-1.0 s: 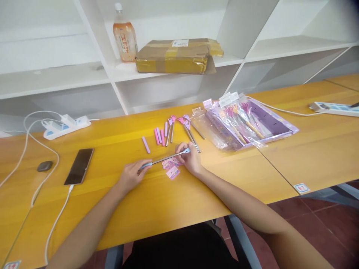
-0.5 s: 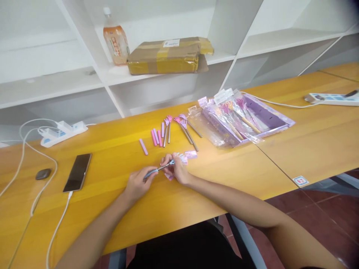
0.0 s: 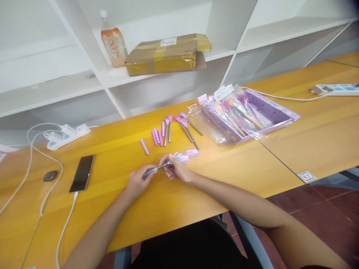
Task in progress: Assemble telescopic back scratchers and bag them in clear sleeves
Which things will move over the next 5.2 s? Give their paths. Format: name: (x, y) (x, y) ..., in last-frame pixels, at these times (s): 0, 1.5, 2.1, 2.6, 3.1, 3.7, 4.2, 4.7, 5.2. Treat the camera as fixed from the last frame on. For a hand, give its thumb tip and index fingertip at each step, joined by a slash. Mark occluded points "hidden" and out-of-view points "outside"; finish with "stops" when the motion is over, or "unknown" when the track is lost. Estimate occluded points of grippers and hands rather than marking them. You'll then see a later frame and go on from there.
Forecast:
blue telescopic back scratcher: (163, 166) (177, 158) (177, 159) (160, 170) (158, 171) (176, 152) (175, 157) (159, 168) (157, 173)
left hand: (155, 172)/(156, 168) (104, 182)/(105, 180) (112, 186)/(113, 183) (153, 175)/(152, 173) (151, 177)/(148, 177) (105, 172)/(104, 171) (107, 179)/(107, 176) (152, 172)/(150, 171) (146, 179)/(146, 180)
right hand: (168, 153)/(162, 166) (242, 136)/(243, 140) (240, 140)/(234, 140) (171, 169)/(166, 167) (168, 169)/(165, 167) (242, 136)/(241, 139) (239, 139)/(238, 140) (168, 165)/(168, 167) (168, 169)/(167, 170)

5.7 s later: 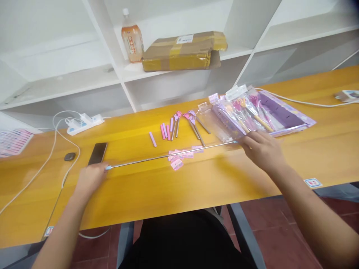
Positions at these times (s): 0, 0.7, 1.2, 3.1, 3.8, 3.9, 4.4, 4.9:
blue telescopic back scratcher: (173, 155) (177, 154) (161, 146) (163, 158) (188, 137) (180, 147) (171, 158) (170, 161)
clear plastic sleeve: (215, 123) (215, 123) (212, 119) (162, 148) (148, 149) (146, 150) (138, 148) (149, 151)
left hand: (108, 167)/(108, 173) (128, 169)/(128, 173) (154, 161)/(153, 163) unknown

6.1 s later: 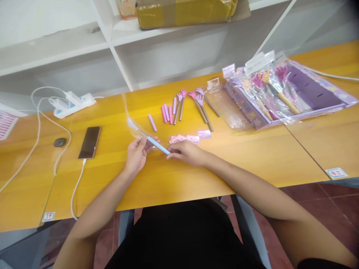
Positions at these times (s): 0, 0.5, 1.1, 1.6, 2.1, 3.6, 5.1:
blue telescopic back scratcher: (149, 139) (148, 135) (144, 138) (144, 134) (151, 135) (169, 190) (171, 199)
clear plastic sleeve: (138, 129) (133, 130) (136, 131) (141, 132) (146, 129) (170, 189) (173, 199)
pink label card: (193, 139) (193, 139) (193, 139) (193, 139) (193, 139) (193, 141) (169, 149)
left hand: (147, 136)/(150, 137) (131, 129)/(141, 130) (163, 149)/(166, 151) (162, 146)/(162, 146) (167, 155)/(167, 158) (159, 143)/(160, 150) (165, 149)/(169, 144)
right hand: (164, 158)/(170, 158) (169, 143)/(174, 152) (162, 157)/(176, 154) (168, 158)/(167, 157) (166, 154)/(169, 150) (192, 142)/(194, 138) (170, 150)/(172, 143)

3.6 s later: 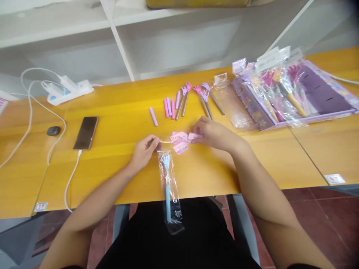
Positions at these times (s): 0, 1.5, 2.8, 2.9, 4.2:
blue telescopic back scratcher: (167, 187) (169, 196) stops
clear plastic sleeve: (168, 185) (171, 196) stops
pink label card: (194, 137) (170, 145) (168, 152) (168, 153) (169, 155)
left hand: (160, 138)/(159, 145) (166, 145)/(169, 140) (169, 148)/(171, 145) (170, 149)/(172, 145) (171, 158)/(172, 148)
right hand: (194, 139)/(196, 135) (170, 146)/(173, 139) (167, 146)/(169, 140) (167, 145)/(169, 140) (170, 159)/(163, 144)

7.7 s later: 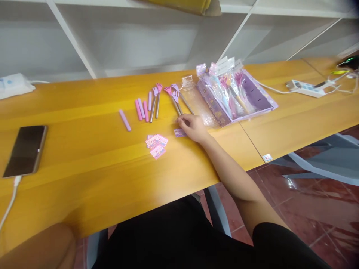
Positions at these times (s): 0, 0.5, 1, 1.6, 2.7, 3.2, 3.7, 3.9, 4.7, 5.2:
purple handle grip: (125, 120) (125, 120) (125, 120) (122, 121) (133, 146) (139, 150) (137, 147) (136, 148) (137, 152) (137, 154)
purple-claw metal scratcher rod: (183, 101) (183, 101) (183, 101) (184, 105) (173, 115) (180, 122) (177, 130) (176, 131) (173, 134) (174, 135)
right hand: (178, 120)/(176, 124) (179, 120)/(177, 123) (189, 112)/(189, 110) (189, 114)/(188, 114) (154, 144)/(150, 142) (157, 129)/(155, 134) (161, 128)/(158, 138) (160, 129)/(158, 138) (156, 134)/(152, 144) (155, 136)/(149, 147)

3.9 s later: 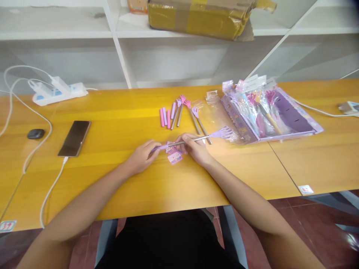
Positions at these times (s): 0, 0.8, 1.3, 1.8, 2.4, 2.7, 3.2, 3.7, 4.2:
purple-claw metal scratcher rod: (199, 139) (195, 141) (197, 142) (190, 133) (182, 137) (182, 139) (181, 142) (179, 144) (178, 145)
left hand: (159, 150)/(162, 149) (158, 153)/(163, 151) (159, 154)/(164, 152) (155, 147)/(155, 144) (157, 148)/(151, 144) (157, 149)/(152, 145) (159, 151)/(154, 149) (160, 153)/(154, 150) (161, 154)/(155, 151)
right hand: (183, 135)/(179, 144) (179, 139)/(173, 147) (177, 141)/(169, 150) (209, 119)/(197, 128) (199, 125)/(189, 133) (197, 127)/(186, 136) (196, 131)/(184, 141) (194, 134)/(182, 144) (192, 135)/(180, 146)

